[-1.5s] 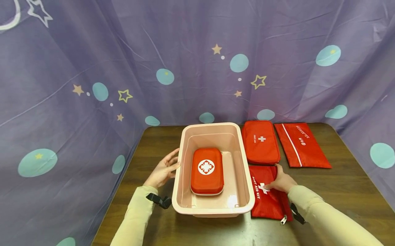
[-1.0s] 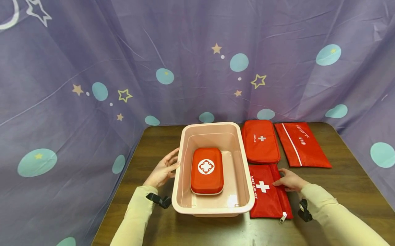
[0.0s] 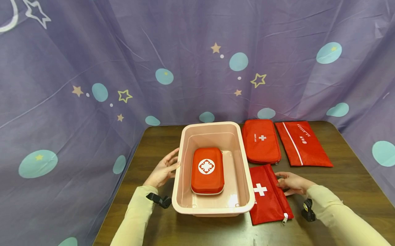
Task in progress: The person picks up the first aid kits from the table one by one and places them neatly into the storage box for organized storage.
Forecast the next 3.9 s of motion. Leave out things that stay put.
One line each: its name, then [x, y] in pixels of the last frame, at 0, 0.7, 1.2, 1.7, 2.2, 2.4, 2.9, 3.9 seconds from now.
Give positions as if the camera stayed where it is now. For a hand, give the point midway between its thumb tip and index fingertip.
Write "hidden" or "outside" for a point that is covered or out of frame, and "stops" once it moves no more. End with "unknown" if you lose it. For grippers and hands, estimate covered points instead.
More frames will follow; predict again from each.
flat red pouch labeled FIRST AID KIT: [267, 193] [268, 192] [268, 192] [267, 188] [266, 182] [267, 180] [267, 176] [268, 173]
right hand: [271, 181] [268, 180] [269, 175] [271, 172] [273, 167] [274, 166] [275, 162] [277, 159]

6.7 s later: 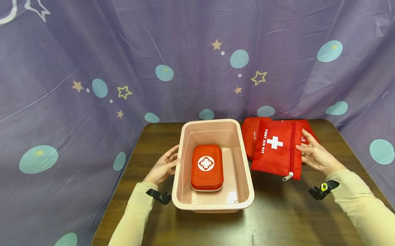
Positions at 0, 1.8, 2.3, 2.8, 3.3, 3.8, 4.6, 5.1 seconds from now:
flat red pouch labeled FIRST AID KIT: [278, 148] [270, 135] [262, 134] [255, 134] [248, 134] [242, 134] [231, 135] [221, 135]
right hand: [294, 137] [286, 125] [277, 123] unknown

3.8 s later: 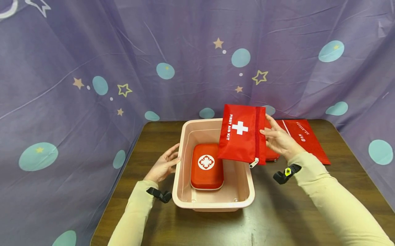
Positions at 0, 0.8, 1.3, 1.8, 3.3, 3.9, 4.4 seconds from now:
flat red pouch labeled FIRST AID KIT: [243, 133] [232, 134] [222, 134] [214, 137] [204, 154] [204, 160] [201, 163]
right hand: [257, 122] [246, 121] [237, 121] [227, 123] [214, 139] [210, 143] [205, 146]

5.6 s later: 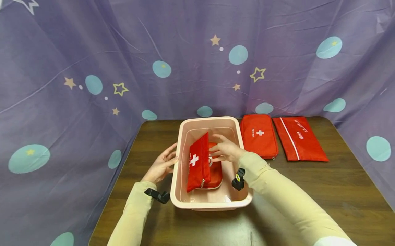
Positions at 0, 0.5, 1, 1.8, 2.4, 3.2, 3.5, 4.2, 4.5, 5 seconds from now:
flat red pouch labeled FIRST AID KIT: [198, 162] [208, 168] stops
right hand: [207, 142] [211, 140] [211, 133] [225, 131] [228, 135] [239, 140] [242, 142] [245, 148] [249, 149] [256, 147]

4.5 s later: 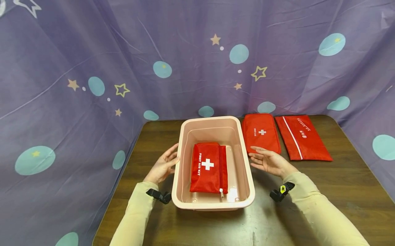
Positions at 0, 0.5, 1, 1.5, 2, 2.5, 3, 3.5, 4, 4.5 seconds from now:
right hand: [250, 149] [257, 146] [265, 141] [272, 138] [275, 139] [276, 139] [270, 138] [263, 140] [261, 143] [260, 143]

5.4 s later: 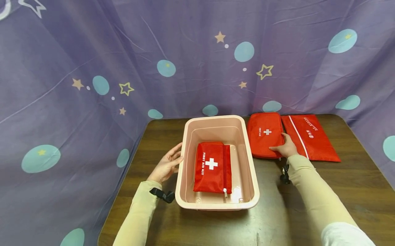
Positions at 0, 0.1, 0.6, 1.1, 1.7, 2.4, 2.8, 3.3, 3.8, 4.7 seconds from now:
right hand: [272, 141] [273, 140] [275, 140] [276, 142] [277, 145] [278, 146] [277, 146] [278, 145] [279, 143] [276, 135]

